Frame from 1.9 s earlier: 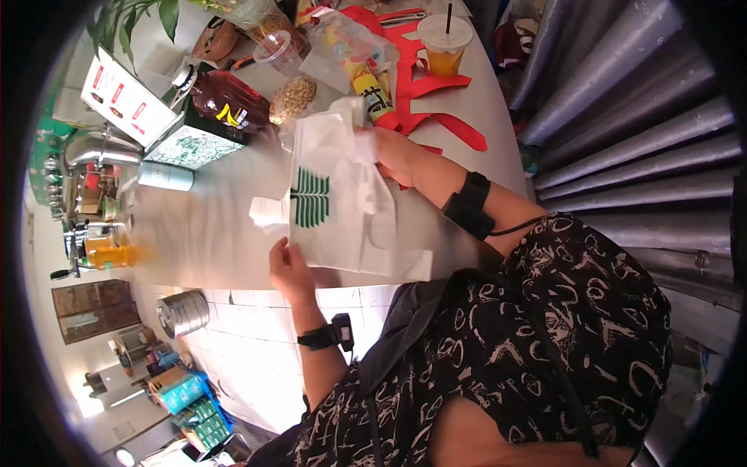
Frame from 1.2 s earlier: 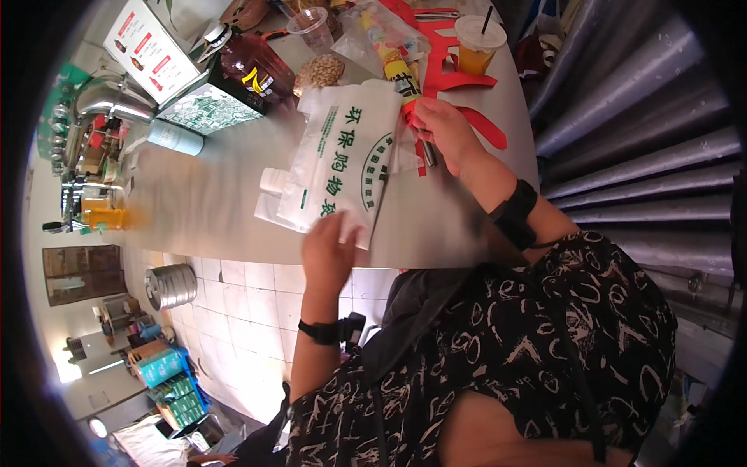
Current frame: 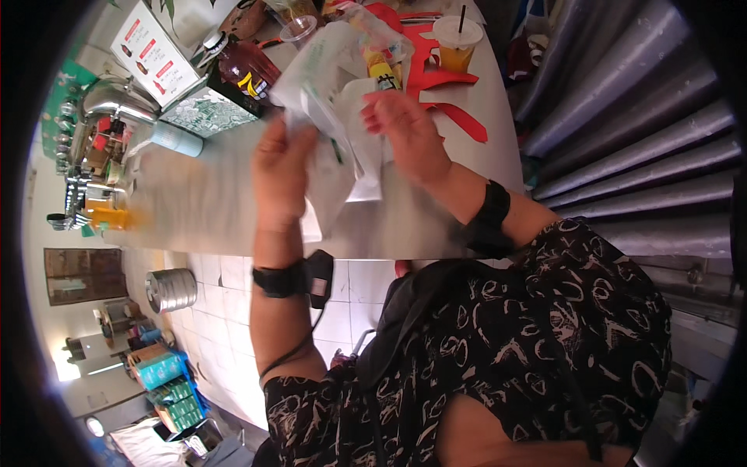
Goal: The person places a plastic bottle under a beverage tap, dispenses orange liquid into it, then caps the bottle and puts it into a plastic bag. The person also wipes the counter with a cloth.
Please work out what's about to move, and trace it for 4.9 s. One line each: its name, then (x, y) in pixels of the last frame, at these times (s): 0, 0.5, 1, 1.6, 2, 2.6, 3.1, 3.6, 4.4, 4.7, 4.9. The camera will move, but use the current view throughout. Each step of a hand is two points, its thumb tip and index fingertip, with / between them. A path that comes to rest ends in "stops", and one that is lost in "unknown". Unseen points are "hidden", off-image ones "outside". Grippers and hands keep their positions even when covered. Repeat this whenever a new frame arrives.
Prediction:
white plastic bag with green print: (317, 117) (248, 154) (264, 214) (192, 250) (224, 248) (202, 291) (215, 303) (163, 322) (138, 287) (131, 268) (121, 254)
stack of white plastic bags with green print: (364, 146) (364, 146) (348, 153) (335, 148) (339, 135) (371, 74) (371, 74) (371, 74) (371, 74) (371, 74) hidden
left hand: (310, 129)/(310, 111) (181, 191)/(180, 177) (220, 246)/(219, 227) (159, 291)/(161, 271) (194, 278)/(199, 257) (178, 333)/(176, 304) (211, 347)/(205, 328) (161, 361)/(156, 345) (138, 286)/(139, 283) (126, 273)/(127, 270) (114, 269)/(115, 262)
right hand: (379, 111)/(366, 100) (351, 137)/(369, 100) (337, 166)/(335, 143) (358, 115)/(365, 82) (342, 106)/(347, 97) (255, 250)/(269, 242) (211, 250)/(211, 255) (163, 278)/(169, 292) (133, 289)/(137, 285) (127, 256)/(130, 252) (129, 238)/(129, 234)

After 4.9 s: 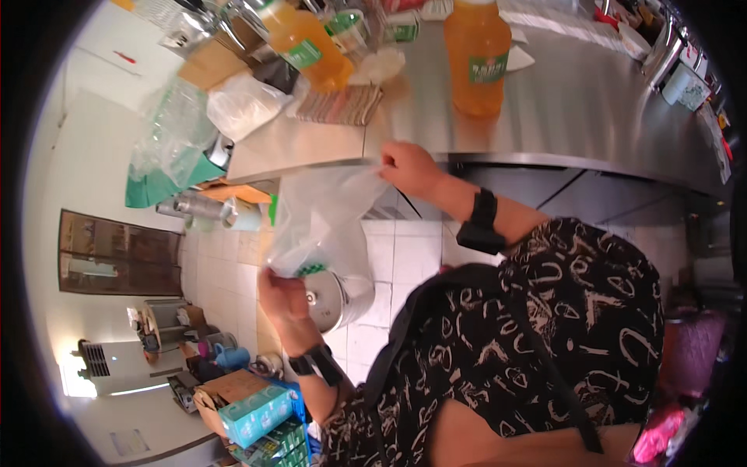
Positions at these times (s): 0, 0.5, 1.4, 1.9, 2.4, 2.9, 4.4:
white plastic bag with green print: (321, 224) (337, 202) (351, 254) (401, 272) (534, 217) (561, 227) (660, 120)
bottle of orange drink with green cap: (477, 56) (477, 56) (477, 56) (477, 56) (472, 61) (413, 166) (643, 102)
left hand: (268, 266)/(275, 248) (289, 214)/(288, 200) (317, 267)/(320, 264) (350, 220)/(365, 182) outside (287, 123)/(305, 96) (657, 91)/(647, 71)
right hand: (380, 179)/(385, 166) (370, 180)/(351, 163) (338, 307)/(346, 305) (460, 280)/(443, 271) (598, 220)/(570, 204) (617, 221)/(594, 206) unknown

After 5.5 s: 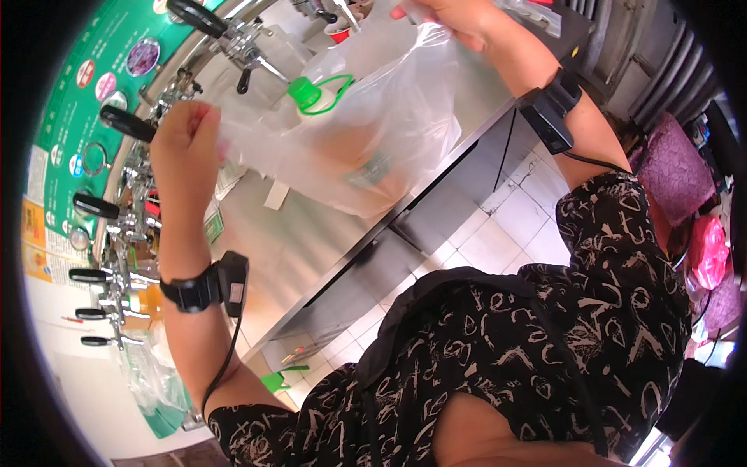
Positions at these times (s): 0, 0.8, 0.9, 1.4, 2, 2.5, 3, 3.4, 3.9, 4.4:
white plastic bag with green print: (362, 134) (381, 104) stops
left hand: (215, 118)/(213, 118) (219, 309)/(199, 306) (199, 308)/(179, 315) (190, 290)/(168, 285) (197, 289)/(173, 281) (199, 294)/(174, 276) (198, 294)/(175, 271) (200, 294)/(175, 274) (202, 292)/(179, 273) (112, 305)/(106, 298)
right hand: outside/(397, 3) (251, 291)/(227, 269) (240, 325)/(225, 308) (140, 303)/(124, 282) (116, 259)/(113, 259) (122, 256)/(118, 259) (113, 257)/(112, 254) (122, 260)/(120, 261) (123, 257)/(118, 261) (107, 255)/(114, 257)

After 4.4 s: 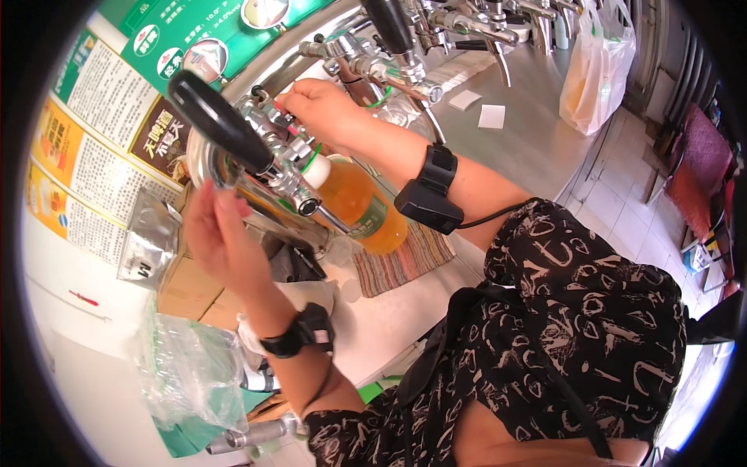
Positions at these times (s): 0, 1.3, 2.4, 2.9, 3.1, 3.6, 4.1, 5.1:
left hand: (239, 195)/(224, 182) (224, 112)/(220, 116) (369, 303)/(373, 302) stops
right hand: (280, 99)/(284, 115) (260, 110)/(273, 121) (308, 82)/(309, 91) (309, 76)/(316, 87) (309, 76)/(316, 88) (315, 71)/(322, 84) (318, 69)/(324, 78) (311, 75)/(316, 79)

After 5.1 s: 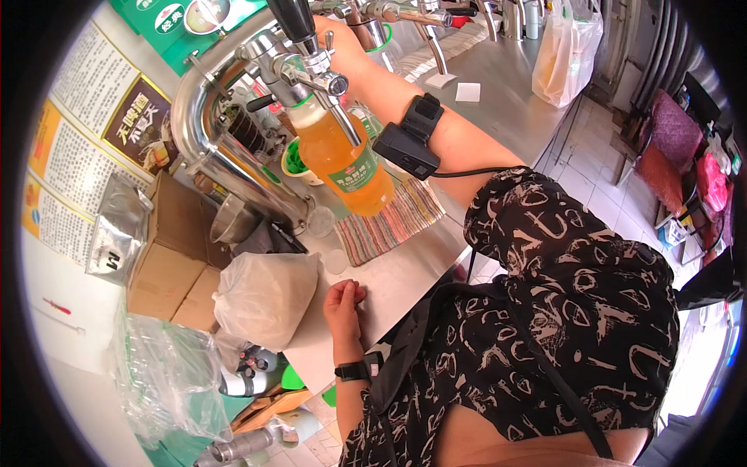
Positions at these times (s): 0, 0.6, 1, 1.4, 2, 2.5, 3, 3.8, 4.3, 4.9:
left hand: (349, 283)/(351, 281) (349, 284)/(350, 282) (296, 221)/(292, 210) (276, 37)/(274, 19) (310, 29)/(293, 28) (238, 34)/(259, 35) (209, 81)/(229, 65) (257, 181)/(242, 165) (257, 52)/(245, 57) (219, 74)/(208, 65)
right hand: (287, 34)/(290, 41) (289, 36)/(291, 41) (288, 39)/(289, 45) (281, 41)/(287, 47) (290, 55)/(289, 53) (280, 45)/(276, 50) (281, 45)/(275, 49) (281, 45)/(285, 57) (270, 53)/(280, 59) (251, 61)/(261, 65)

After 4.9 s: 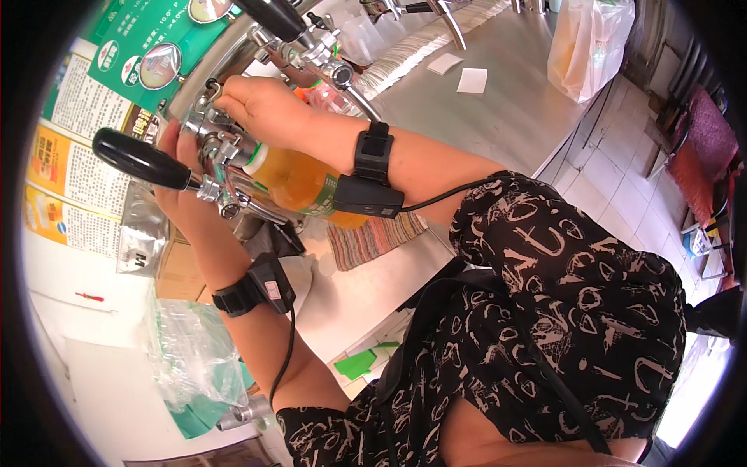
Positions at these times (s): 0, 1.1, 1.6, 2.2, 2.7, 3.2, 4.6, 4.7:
left hand: (187, 136)/(179, 123) (340, 201)/(310, 189) (341, 202)/(311, 190) (340, 202)/(312, 190) (342, 204)/(311, 190) (336, 206)/(310, 195) (338, 221)/(294, 197) (341, 220)/(303, 197)
right hand: (219, 107)/(231, 105) (217, 116)/(224, 111) (216, 111)/(225, 109) (217, 114)/(224, 108) (218, 115)/(227, 111) (215, 113)/(228, 111) (217, 125)/(219, 119) (213, 122)/(219, 116)

